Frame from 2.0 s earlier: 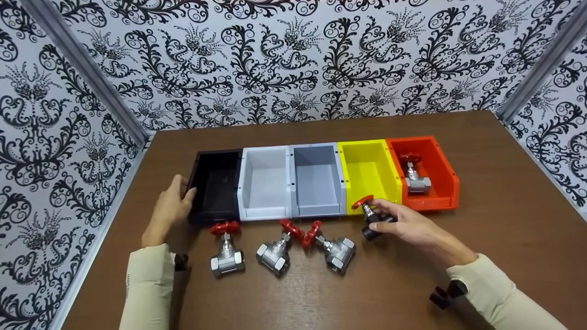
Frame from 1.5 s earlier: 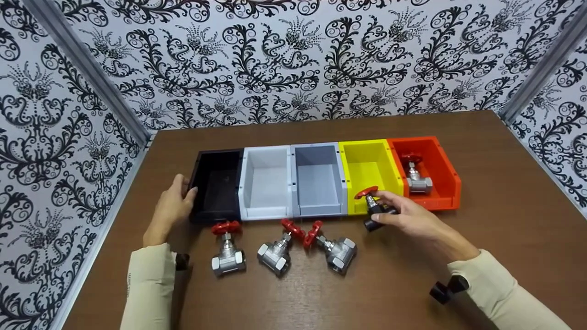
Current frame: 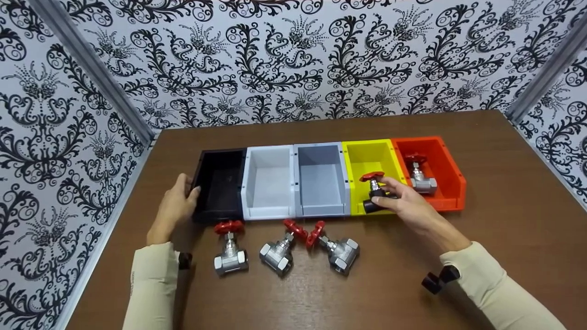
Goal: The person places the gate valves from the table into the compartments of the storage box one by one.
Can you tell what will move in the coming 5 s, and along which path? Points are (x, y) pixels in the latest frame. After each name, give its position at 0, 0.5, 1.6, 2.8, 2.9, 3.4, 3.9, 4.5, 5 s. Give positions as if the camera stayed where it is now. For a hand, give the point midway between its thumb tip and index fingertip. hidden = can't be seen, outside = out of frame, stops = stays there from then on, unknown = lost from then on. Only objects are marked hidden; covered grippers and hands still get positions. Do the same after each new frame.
black gate valve with red handwheel: (376, 193) (375, 189) (371, 179) stops
right hand: (376, 190) (374, 186) (371, 176) stops

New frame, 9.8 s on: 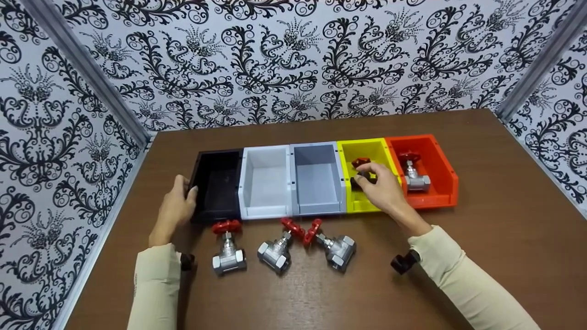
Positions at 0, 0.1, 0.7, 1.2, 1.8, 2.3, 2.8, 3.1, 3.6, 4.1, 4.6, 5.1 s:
right hand: (359, 176) (358, 177) (346, 198) (333, 226) (326, 235) (322, 241) (323, 246) (324, 249) (324, 245) (321, 238) (321, 242) (318, 234)

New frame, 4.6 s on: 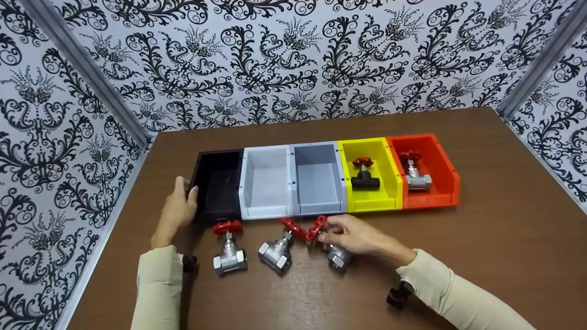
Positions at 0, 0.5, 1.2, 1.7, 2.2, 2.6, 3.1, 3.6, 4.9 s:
silver gate valve with red handwheel: (331, 243) (328, 236) (325, 224) (323, 213) (321, 201) (320, 197) (319, 194) (318, 188) (312, 181)
right hand: (322, 242) (319, 234) (320, 221) (317, 211) (317, 197) (315, 195) (314, 191) (314, 186) (310, 177)

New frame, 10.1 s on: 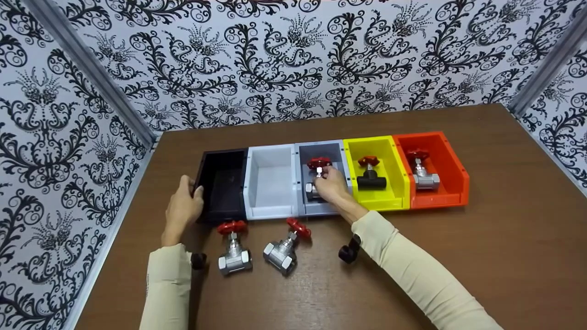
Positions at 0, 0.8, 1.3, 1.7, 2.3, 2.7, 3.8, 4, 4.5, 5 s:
right hand: (319, 177) (319, 175) (318, 176) (318, 175) (311, 173) (316, 172) (413, 150) (439, 146) (453, 152) (455, 159)

